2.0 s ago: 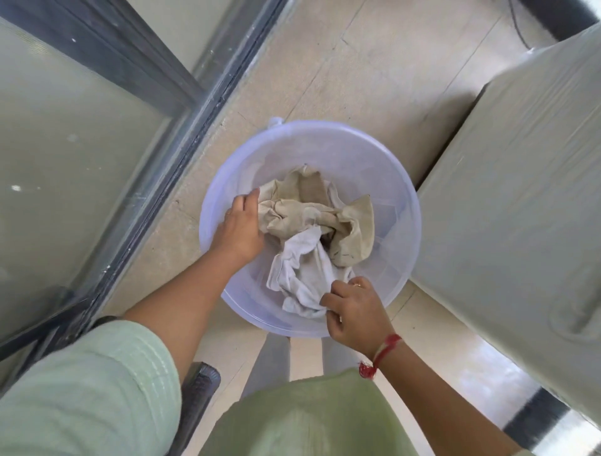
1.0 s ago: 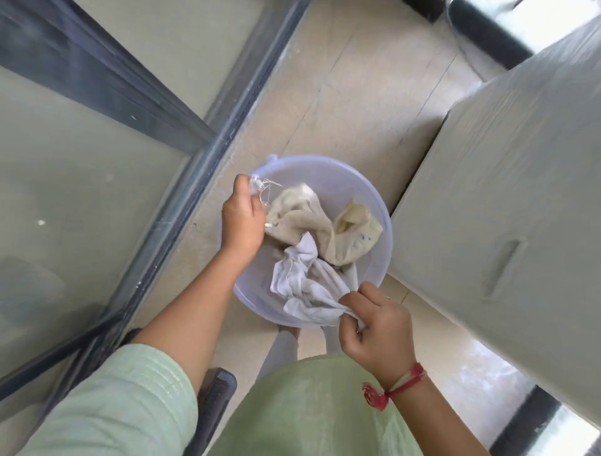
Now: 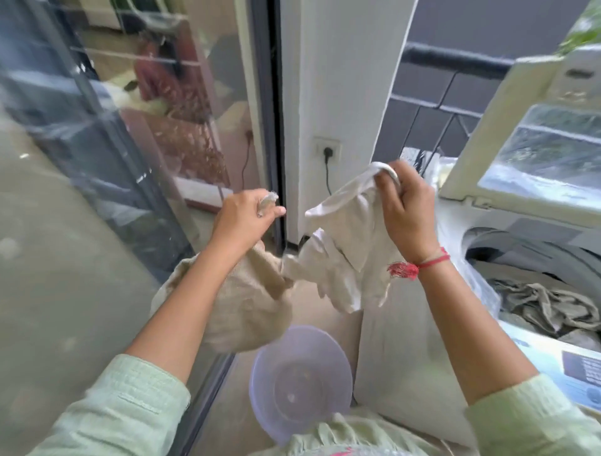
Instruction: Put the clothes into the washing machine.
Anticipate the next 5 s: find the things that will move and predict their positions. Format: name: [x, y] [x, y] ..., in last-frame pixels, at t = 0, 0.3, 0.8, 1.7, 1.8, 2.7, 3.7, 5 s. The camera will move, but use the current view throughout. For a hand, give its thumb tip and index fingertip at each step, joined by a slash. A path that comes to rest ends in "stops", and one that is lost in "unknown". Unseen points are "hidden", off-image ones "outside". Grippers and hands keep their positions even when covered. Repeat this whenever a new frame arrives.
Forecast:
white cloth: [349, 243] [417, 222] outside outside outside [591, 288] [593, 335] [593, 335]
beige towel: [239, 301] [324, 283] [545, 249] outside [593, 229] [538, 262] [600, 271] [585, 274]
left hand: [281, 207]/[266, 216] [328, 154]/[342, 176] outside outside outside [536, 207]/[545, 202] outside/[595, 192] [529, 227]/[533, 191]
right hand: [381, 174]/[383, 189] [475, 95]/[483, 143] outside outside outside outside [546, 310]/[520, 265] outside

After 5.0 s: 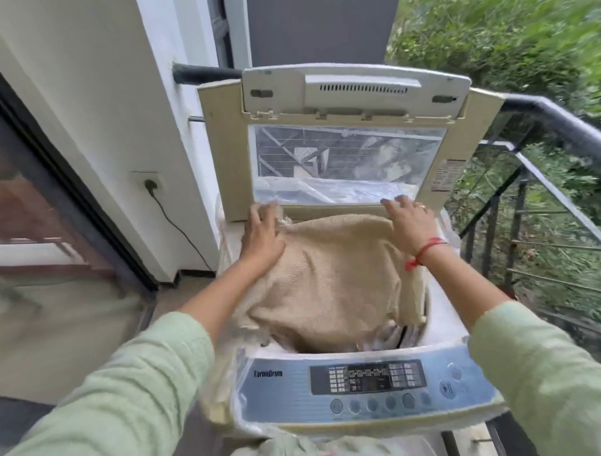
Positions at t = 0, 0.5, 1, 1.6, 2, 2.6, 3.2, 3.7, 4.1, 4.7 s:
beige towel: [333, 277] [331, 300] [326, 330] [333, 302] [337, 322] [336, 324] [331, 314] [335, 310] stops
left hand: [284, 242]/[280, 205] [302, 303]/[308, 276] [286, 319]/[298, 295] [315, 291]/[321, 259] [321, 324]/[340, 276] [333, 322]/[342, 281] [321, 304]/[318, 288] [315, 304]/[314, 293] [213, 374]/[217, 369] outside
right hand: [389, 229]/[384, 201] [352, 325]/[353, 274] [352, 345]/[359, 319] [359, 270]/[351, 246] [376, 334]/[357, 286] [373, 309]/[358, 286] [371, 315]/[364, 297] [339, 326]/[341, 310] [289, 365]/[285, 352] outside

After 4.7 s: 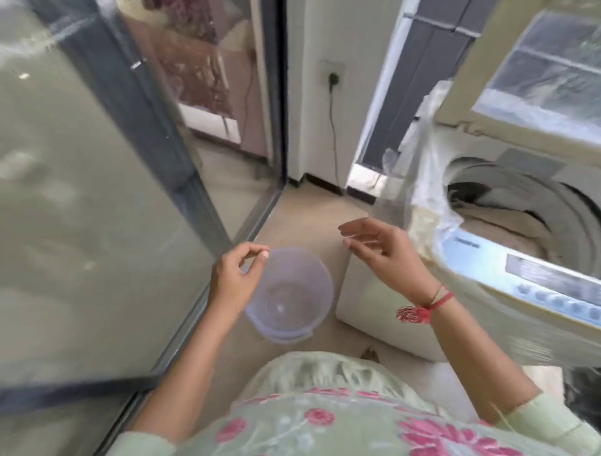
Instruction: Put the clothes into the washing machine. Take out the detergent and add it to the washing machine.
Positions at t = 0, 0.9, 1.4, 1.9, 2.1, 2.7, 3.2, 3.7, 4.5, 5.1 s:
grey detergent drawer: [531, 163] [531, 163] [531, 163] [531, 163] [531, 163] [531, 163] [529, 162] [529, 163] [541, 165] [562, 158]
left hand: [261, 255]/[265, 255] [441, 240]/[448, 241] [554, 235]/[555, 237] [503, 185]/[497, 162] [467, 172]/[459, 137] [462, 168]/[456, 135] [465, 167]/[454, 139] [468, 167]/[451, 142] [462, 169]/[449, 143] [463, 169]/[452, 145]
right hand: [344, 243]/[338, 234] [536, 285]/[529, 274] outside [559, 217]/[551, 213] [535, 199]/[528, 196] [530, 169]/[531, 171] [545, 146]/[522, 163] [536, 152]/[515, 167] [529, 174]/[526, 179] [534, 208]/[539, 188]

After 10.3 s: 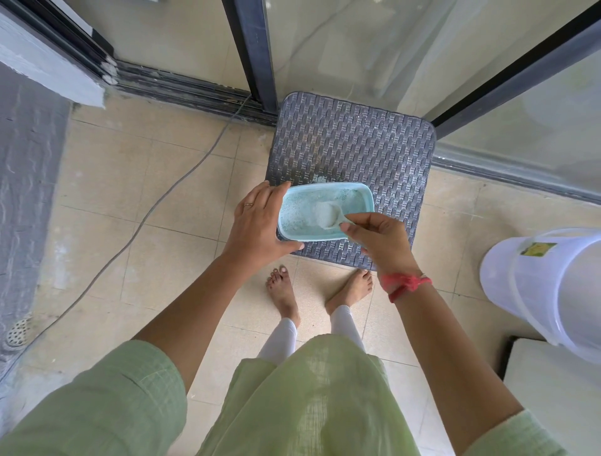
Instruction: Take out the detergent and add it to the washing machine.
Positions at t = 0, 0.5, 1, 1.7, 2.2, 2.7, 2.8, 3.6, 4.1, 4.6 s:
small pale green scoop: [333, 216] [416, 218] hidden hidden hidden hidden hidden outside outside outside
left hand: [302, 245]/[284, 183] [316, 282]/[287, 184] outside unknown
right hand: [340, 225]/[342, 219] [429, 233]/[436, 228] outside unknown

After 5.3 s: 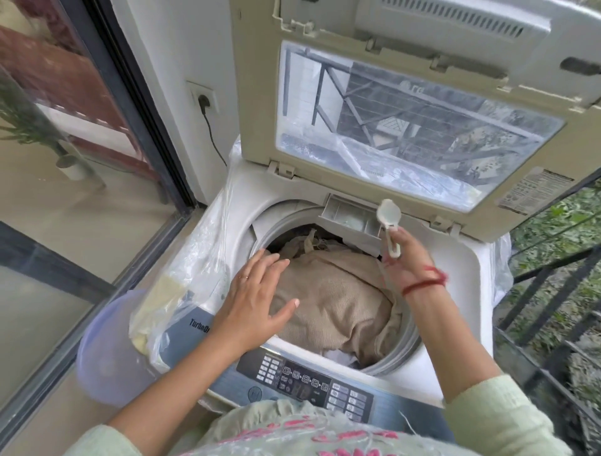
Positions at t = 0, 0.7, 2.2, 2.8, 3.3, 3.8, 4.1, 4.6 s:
small pale green scoop: [390, 221] [391, 237] [377, 249] [245, 356] outside outside outside outside
left hand: [297, 297]/[286, 259] [355, 237]/[319, 210] [332, 260]/[325, 242] [152, 411]/[167, 396] outside unknown
right hand: [387, 232]/[386, 230] [381, 235]/[382, 235] [369, 260]/[369, 255] [241, 381]/[245, 372] outside outside outside outside

